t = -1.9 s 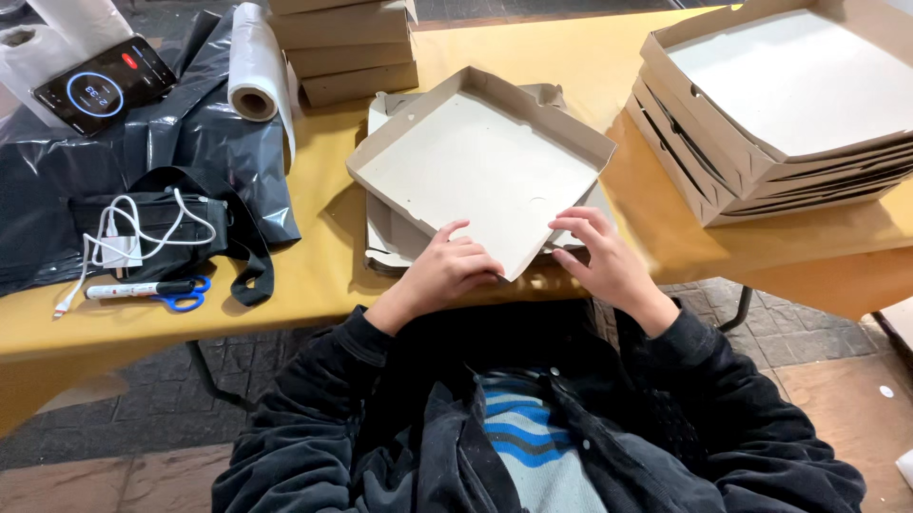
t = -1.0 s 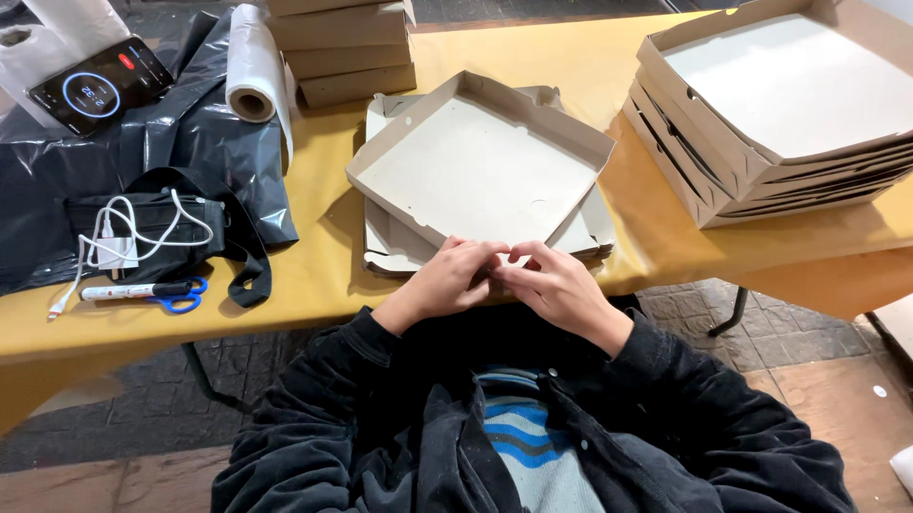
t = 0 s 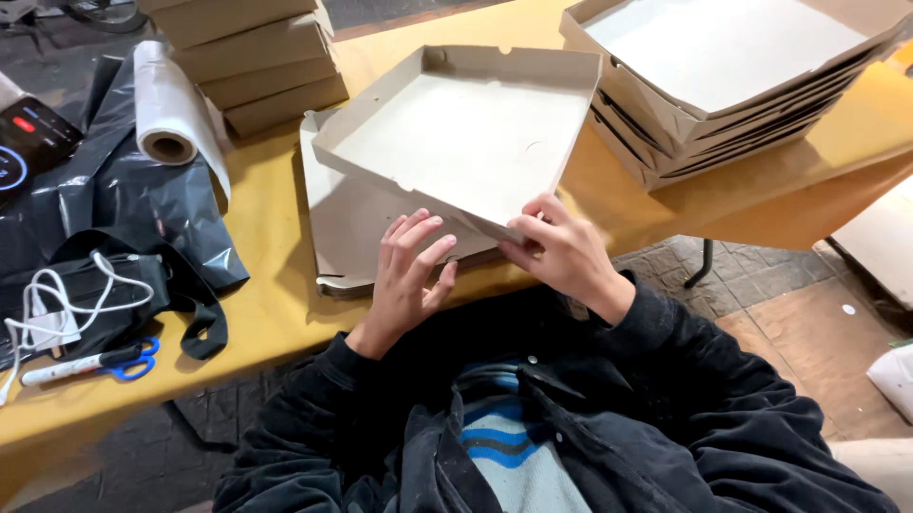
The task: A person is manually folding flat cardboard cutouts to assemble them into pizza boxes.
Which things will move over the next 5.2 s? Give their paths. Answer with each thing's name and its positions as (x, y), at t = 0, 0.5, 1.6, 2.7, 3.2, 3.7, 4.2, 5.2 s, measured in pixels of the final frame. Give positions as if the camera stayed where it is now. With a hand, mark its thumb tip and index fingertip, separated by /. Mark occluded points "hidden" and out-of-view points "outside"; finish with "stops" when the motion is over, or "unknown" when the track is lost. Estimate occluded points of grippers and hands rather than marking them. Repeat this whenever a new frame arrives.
cardboard pizza box tray: (462, 135) (504, 55) (738, 13) (709, 41) stops
left hand: (455, 262)/(454, 236) (497, 274)/(500, 248) (502, 269)/(506, 243) (464, 248)/(474, 230) (448, 236)/(463, 219) (474, 250)/(479, 247) (465, 248)/(473, 247) (391, 283)/(396, 260)
right hand: (501, 240)/(512, 230) (566, 198)/(580, 190) (709, 91)/(734, 88) (573, 209)/(566, 205) (557, 202)/(553, 194) (568, 199)/(562, 191) (554, 199)/(559, 182) (553, 198)/(557, 187)

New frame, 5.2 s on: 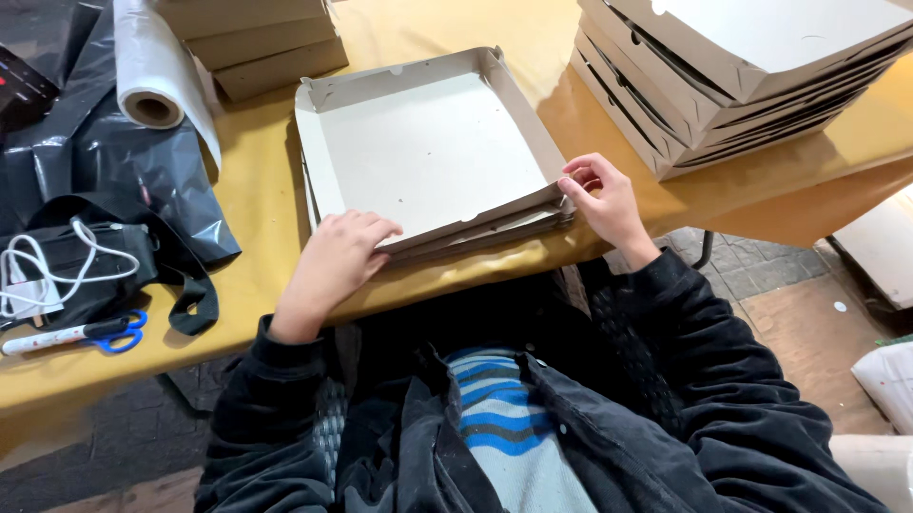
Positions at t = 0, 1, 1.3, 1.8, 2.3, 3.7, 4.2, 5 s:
cardboard pizza box tray: (424, 154) (423, 166) (420, 161) (397, 142) (391, 134) (380, 145) (398, 146) (432, 151)
left hand: (387, 260)/(393, 238) (440, 294)/(438, 289) (482, 286)/(483, 273) (478, 243)/(485, 231) (452, 223)/(451, 217) (438, 222)/(439, 218) (362, 235)/(367, 220) (357, 264)/(370, 261)
right hand: (559, 180)/(564, 168) (569, 167)/(582, 143) (538, 192)/(553, 156) (498, 244)/(484, 233) (490, 229)/(477, 225) (488, 229)/(477, 221) (507, 223)/(506, 206) (567, 182)/(563, 166)

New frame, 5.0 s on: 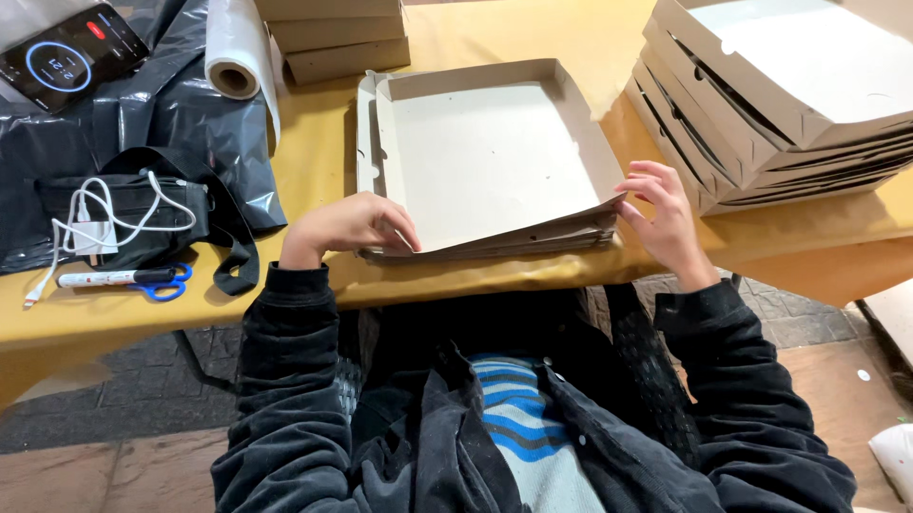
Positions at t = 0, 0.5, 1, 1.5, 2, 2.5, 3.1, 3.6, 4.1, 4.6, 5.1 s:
cardboard pizza box tray: (492, 157) (505, 153) (507, 144) (515, 160) (514, 158) (510, 160) (519, 161) (521, 169) stops
left hand: (406, 254)/(419, 252) (480, 262)/(500, 263) (499, 245)/(507, 231) (516, 268)/(515, 266) (466, 232)/(482, 225) (416, 221)/(425, 212) (420, 246)/(429, 250) (483, 276)/(492, 280) (496, 278)/(505, 271) (488, 279)/(501, 273) (491, 284)/(494, 272)
right hand: (617, 205)/(616, 188) (623, 199)/(632, 165) (535, 251)/(526, 235) (517, 282)/(514, 272) (506, 277)/(507, 259) (535, 274)/(543, 260) (625, 232)/(624, 221) (590, 214)/(601, 196) (505, 292)/(503, 274) (495, 287)/(498, 279) (495, 276)/(495, 264)

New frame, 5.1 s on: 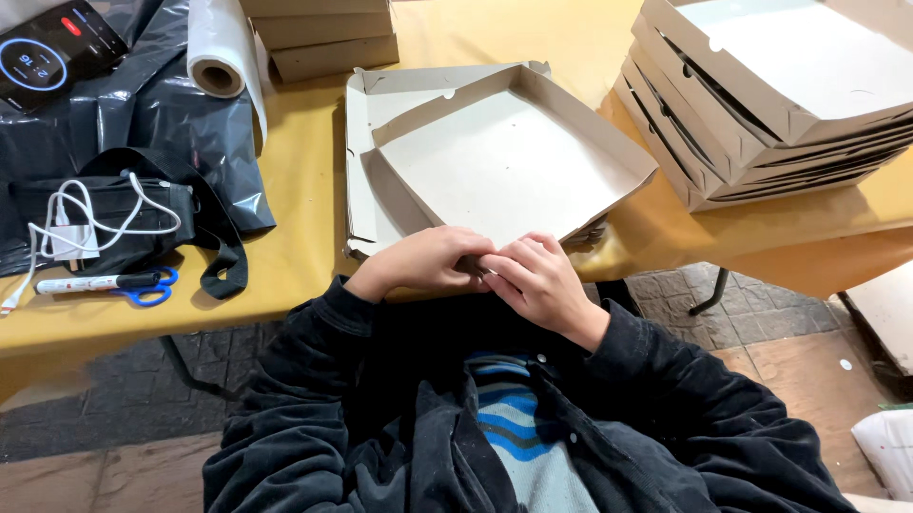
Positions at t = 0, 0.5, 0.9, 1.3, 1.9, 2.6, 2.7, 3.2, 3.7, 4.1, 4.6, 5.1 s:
cardboard pizza box tray: (511, 165) (488, 146) (479, 82) (577, 37) (499, 119) (509, 131) (510, 131) (511, 130) (514, 136) (519, 133) (544, 87) (759, 37)
left hand: (481, 283)/(483, 271) (480, 256)/(456, 246) (481, 225)/(463, 217) (537, 169)/(511, 162) (498, 208)/(491, 184) (512, 255)/(515, 217) (511, 257)/(515, 220) (509, 257)/(515, 215) (470, 222)/(469, 214) (456, 203)/(453, 197) (466, 181)/(469, 155) (497, 236)/(506, 206)
right hand: (484, 275)/(484, 263) (563, 215)/(574, 189) (625, 192)/(642, 174) (627, 188)/(644, 169) (556, 217)/(575, 174) (513, 240)/(507, 231) (511, 239)/(507, 232) (504, 235)/(506, 224) (508, 253)/(518, 230) (525, 241)/(541, 232) (554, 225)/(575, 216) (703, 129)/(745, 120)

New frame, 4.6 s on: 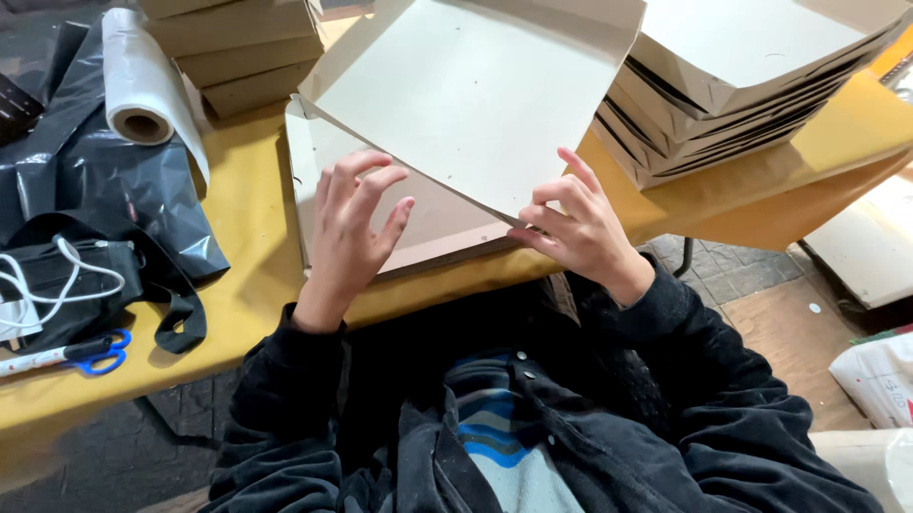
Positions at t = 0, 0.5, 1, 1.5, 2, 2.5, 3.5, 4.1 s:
cardboard pizza box tray: (471, 94) (673, 19) (746, 15) (745, 16) (739, 20) (747, 16) (735, 24) (734, 30)
left hand: (408, 197)/(406, 172) (453, 245)/(456, 215) (459, 274)/(466, 250) (458, 274)/(467, 249) (456, 273)/(468, 246) (456, 276)/(468, 246) (446, 268)/(447, 249) (445, 271)/(451, 245)
right hand: (505, 227)/(523, 215) (629, 114)/(666, 100) (727, 58)/(765, 44) (737, 68)/(758, 64) (743, 52)/(756, 57) (739, 59)/(750, 65) (764, 44)/(767, 60) (751, 53)/(764, 68)

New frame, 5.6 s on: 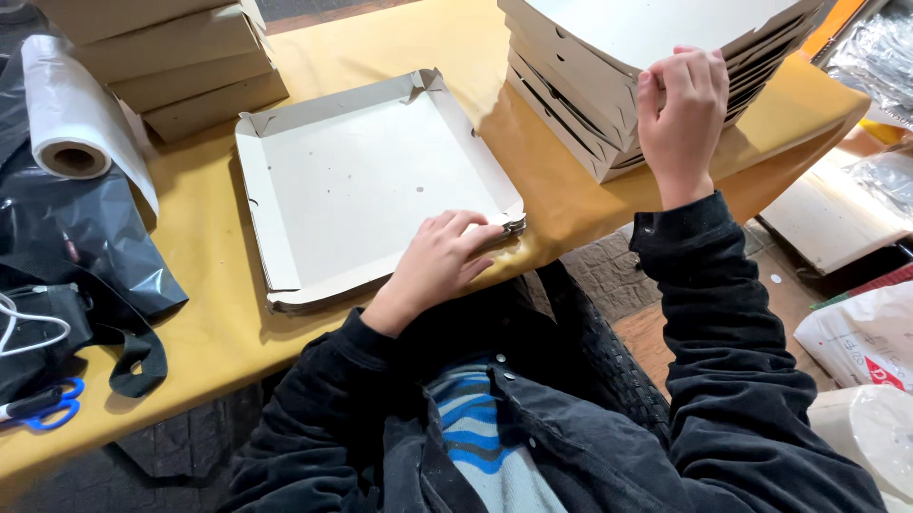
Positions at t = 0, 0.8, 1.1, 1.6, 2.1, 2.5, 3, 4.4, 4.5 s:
cardboard pizza box tray: (663, 14) (607, 30) stops
flat cardboard pizza box cutout: (377, 185) (377, 185) (371, 181) (364, 174) (356, 168) (363, 169) (369, 172) (370, 184) (372, 184)
left hand: (491, 262)/(499, 233) (442, 255)/(436, 236) (412, 273)/(402, 262) (392, 246)/(386, 250) (372, 227)/(366, 227) (379, 231)/(375, 232) (396, 241)/(390, 241) (299, 296)/(306, 302) (309, 297)/(318, 305)
right hand: (649, 69)/(651, 82) (461, 240)/(457, 220) (451, 274)/(440, 248) (484, 209)/(491, 187) (525, 192)/(513, 175) (523, 187)/(512, 181) (516, 181)/(518, 172) (503, 198)/(502, 194) (513, 192)/(508, 186)

